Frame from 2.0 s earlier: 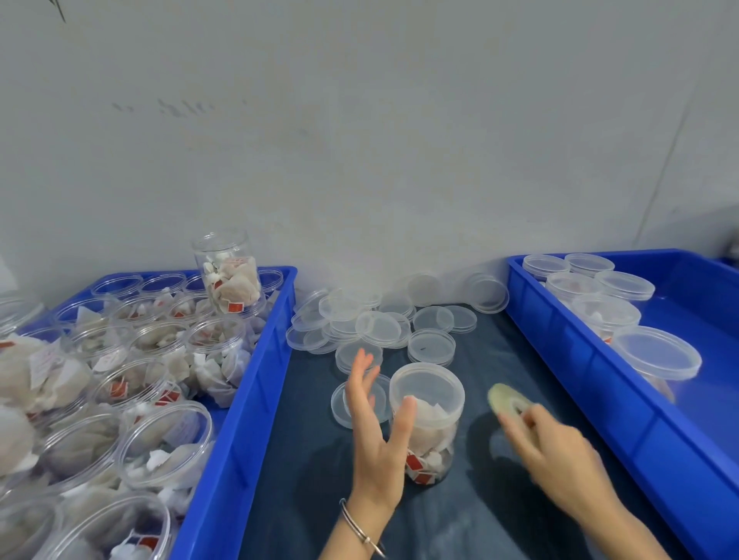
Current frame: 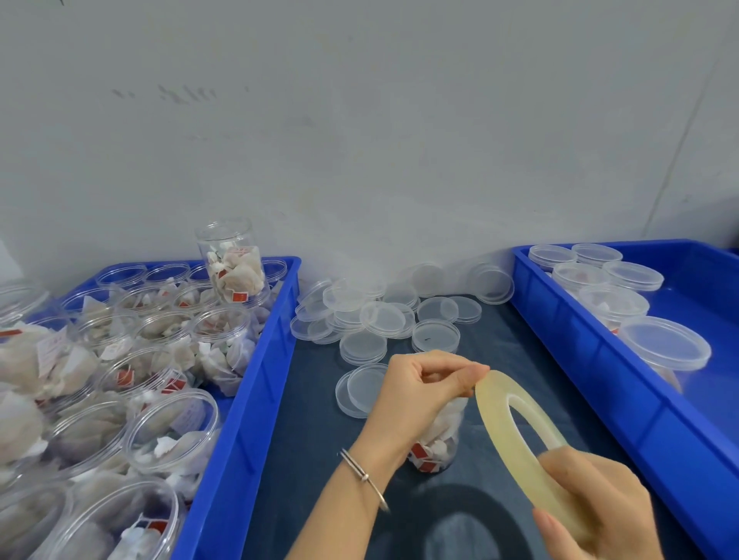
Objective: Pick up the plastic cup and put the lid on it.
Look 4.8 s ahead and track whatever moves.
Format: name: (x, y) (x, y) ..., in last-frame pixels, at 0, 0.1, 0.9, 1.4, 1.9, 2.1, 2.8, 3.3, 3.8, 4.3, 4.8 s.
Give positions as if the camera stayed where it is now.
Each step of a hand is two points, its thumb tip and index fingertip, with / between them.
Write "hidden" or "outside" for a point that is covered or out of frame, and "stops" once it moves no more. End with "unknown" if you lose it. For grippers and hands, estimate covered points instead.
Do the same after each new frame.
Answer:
roll of yellowish tape: hidden hidden (542, 449) (563, 420) (557, 409) (552, 406) (507, 385) (532, 368) (543, 378) (499, 348) (499, 356)
lidded clear plastic cup of sachets: (436, 427) (436, 427) (436, 427) (436, 427) (436, 427) (432, 410) (429, 411) (437, 409) (417, 414) (436, 411) (426, 404)
left hand: (483, 369)/(486, 371) (480, 371)/(481, 372) (451, 412)/(445, 412) (410, 432)/(400, 439) (402, 421)/(395, 430) (404, 416)/(396, 423) (405, 397)/(410, 362) (464, 430)/(433, 377) (425, 448)/(406, 387) (421, 438)/(422, 372) (466, 409)/(408, 357)

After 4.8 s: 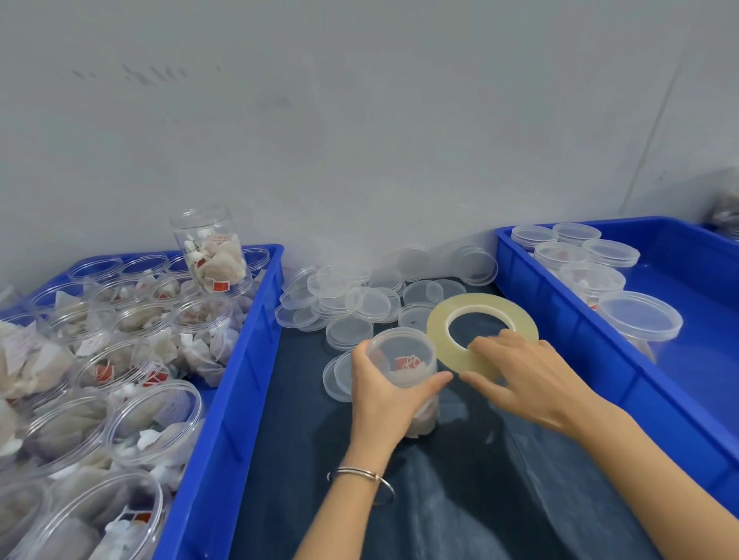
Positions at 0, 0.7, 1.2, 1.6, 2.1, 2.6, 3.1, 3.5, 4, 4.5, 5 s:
roll of yellowish tape: (482, 335) (486, 326) (498, 336) (476, 342) (467, 331) (466, 345) (467, 344) (481, 352) (479, 368) (465, 375) (453, 389)
lidded clear plastic cup of sachets: (406, 381) (435, 390) (425, 400) (411, 392) (394, 389) (388, 378) (387, 378) (390, 376) (389, 367) (373, 351) (429, 345)
left hand: (450, 387)/(392, 339) (434, 403)/(428, 325) (468, 381)/(439, 343) (441, 380)/(450, 334) (421, 364)/(430, 340) (427, 361)/(424, 349) (424, 360)/(424, 349) (421, 357)/(425, 345) (409, 334)/(413, 323) (400, 329)/(379, 289) (460, 340)/(432, 289)
right hand: (461, 370)/(476, 365) (469, 344)/(492, 351) (474, 362)/(501, 365) (463, 354)/(491, 366) (438, 346)/(456, 349) (434, 358)/(458, 371) (436, 356)/(457, 373) (439, 352)/(461, 375) (426, 376)/(443, 400) (432, 386)/(447, 396) (412, 386)/(448, 300)

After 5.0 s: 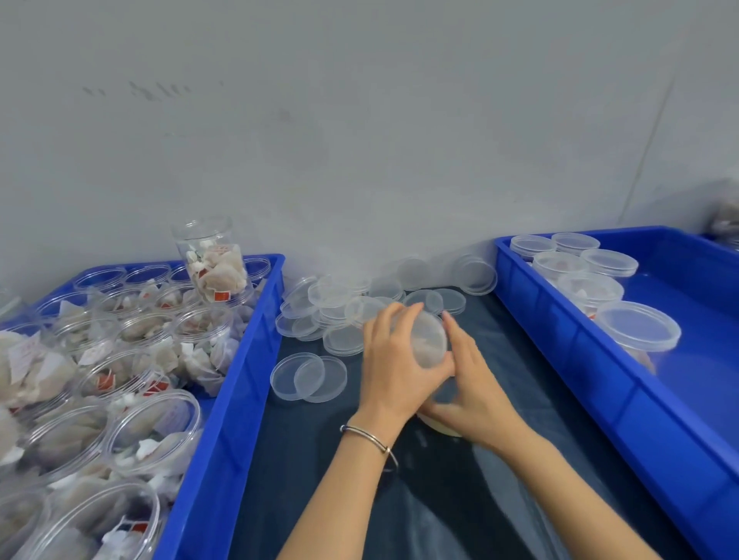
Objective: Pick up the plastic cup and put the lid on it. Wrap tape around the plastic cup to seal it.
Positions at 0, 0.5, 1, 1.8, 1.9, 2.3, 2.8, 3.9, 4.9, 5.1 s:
lidded clear plastic cup of sachets: (426, 356) (699, 267) (704, 347) (629, 303) (611, 293) stops
clear plastic cup of sachets: (156, 448) (156, 448) (156, 448) (156, 448) (156, 448) (156, 448) (155, 451) (400, 413) (406, 417) (407, 421)
round translucent plastic lid: (321, 379) (321, 379) (321, 379) (321, 379) (321, 379) (321, 379) (321, 379) (319, 376) (401, 386) (406, 387)
right hand: (410, 396)/(445, 310) (657, 295)/outside (700, 316)/outside (614, 276)/(595, 265) (521, 287)/(502, 274) (231, 378)/(219, 354) (218, 405)/(186, 390) (371, 461)/(403, 394) (371, 462)/(398, 394) (369, 459)/(396, 390)

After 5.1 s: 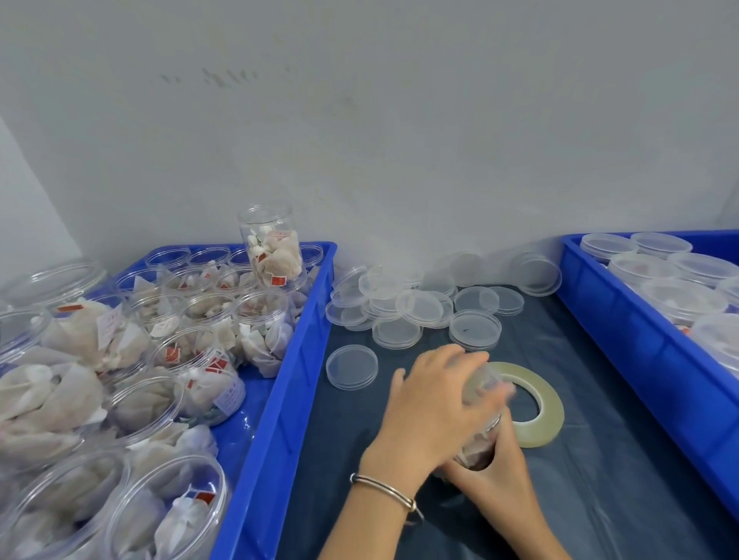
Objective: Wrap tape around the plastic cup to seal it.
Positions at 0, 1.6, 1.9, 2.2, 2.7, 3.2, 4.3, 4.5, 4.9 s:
roll of yellowish tape: (518, 403) (518, 403) (518, 403) (518, 403) (518, 403) (576, 395) (571, 407) (570, 406) (569, 397)
clear plastic cup of sachets: (468, 425) hidden hidden (476, 420) (465, 406) (464, 399) stops
round translucent plastic lid: (468, 389) (461, 398) (473, 394) (475, 395) (460, 368) stops
left hand: (505, 387)/(488, 350) (526, 413)/(481, 358) (526, 410)/(503, 383) (521, 409)/(511, 384) (509, 373)/(493, 343) (542, 342)/(518, 307) (519, 356)/(524, 349) (518, 360)/(524, 351) (509, 352)/(524, 370)

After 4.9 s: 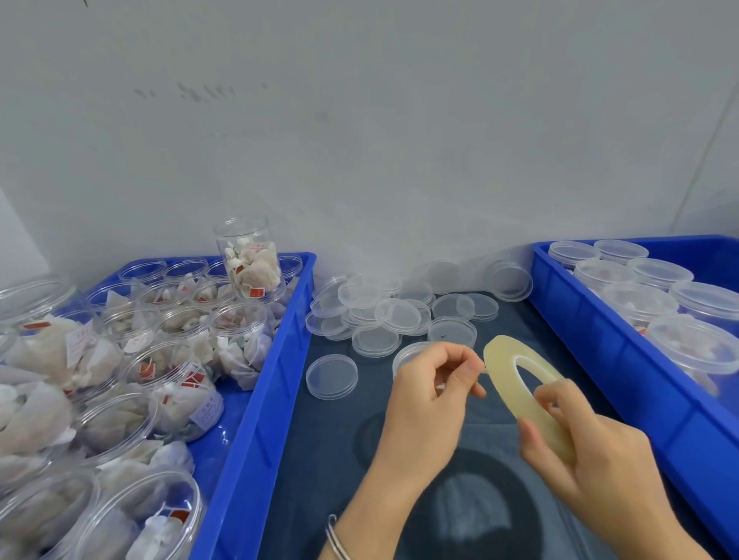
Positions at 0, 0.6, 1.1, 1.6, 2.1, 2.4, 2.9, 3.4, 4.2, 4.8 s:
roll of yellowish tape: (531, 397) (527, 394) (544, 387) (536, 382) (531, 386) (533, 383) (532, 385) (527, 377) (495, 325) (486, 341)
clear plastic cup of sachets: (431, 400) (431, 400) (431, 400) (428, 401) (427, 399) (430, 398) (430, 395) (429, 397) (423, 396) (417, 389)
left hand: (475, 356)/(489, 373) (480, 362)/(472, 366) (414, 418)/(412, 420) (411, 405)/(407, 409) (412, 403)/(409, 405) (420, 397)/(412, 399) (455, 446)/(435, 376) (458, 423)/(425, 372) (437, 428)/(413, 376) (431, 419)/(398, 348)
right hand: (519, 423)/(537, 414) (515, 406)/(527, 342) (469, 406)/(462, 364) (461, 397)/(459, 376) (457, 388)/(456, 371) (462, 398)/(461, 380) (458, 396)/(455, 373) (521, 413)/(525, 400) (471, 341)/(497, 349) (468, 374)/(482, 376)

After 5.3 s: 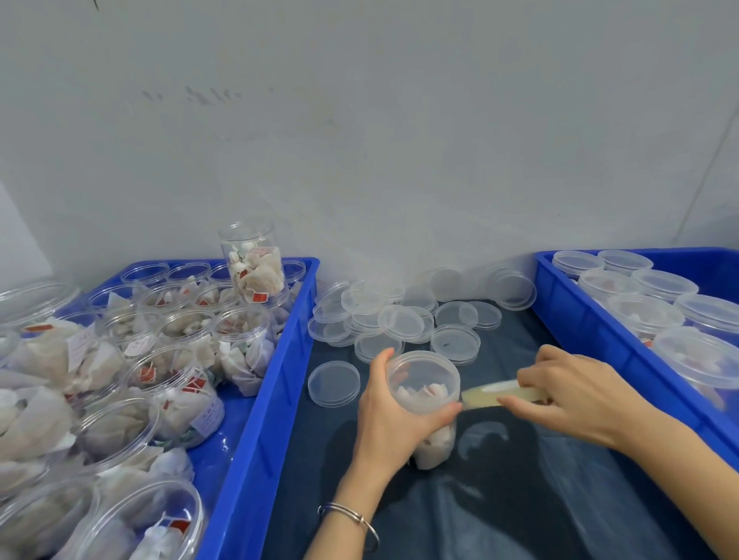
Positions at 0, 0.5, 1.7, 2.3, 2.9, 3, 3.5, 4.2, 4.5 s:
roll of yellowish tape: (506, 394) (510, 344) (498, 350) (513, 360) (500, 346) (501, 349) (512, 370) (554, 394) (572, 450)
clear plastic cup of sachets: (425, 409) (425, 414) (439, 418) (434, 408) (435, 404) (433, 404) (440, 411) (443, 404) (414, 378)
round translucent plastic lid: (421, 381) (424, 385) (437, 389) (433, 377) (431, 376) (433, 377) (438, 380) (443, 372) (390, 344)
left hand: (462, 413)/(404, 350) (448, 426)/(416, 359) (439, 438)/(441, 350) (465, 402)/(464, 360) (467, 381)/(457, 355) (468, 381)/(457, 353) (477, 388)/(470, 371) (482, 389)/(487, 372) (417, 343)/(417, 331)
right hand: (498, 394)/(535, 402) (489, 367)/(527, 372) (480, 375)/(504, 378) (488, 372)/(518, 385) (473, 362)/(499, 375) (473, 363)/(499, 378) (493, 385)/(518, 399) (491, 405)/(521, 427) (526, 454)/(565, 511)

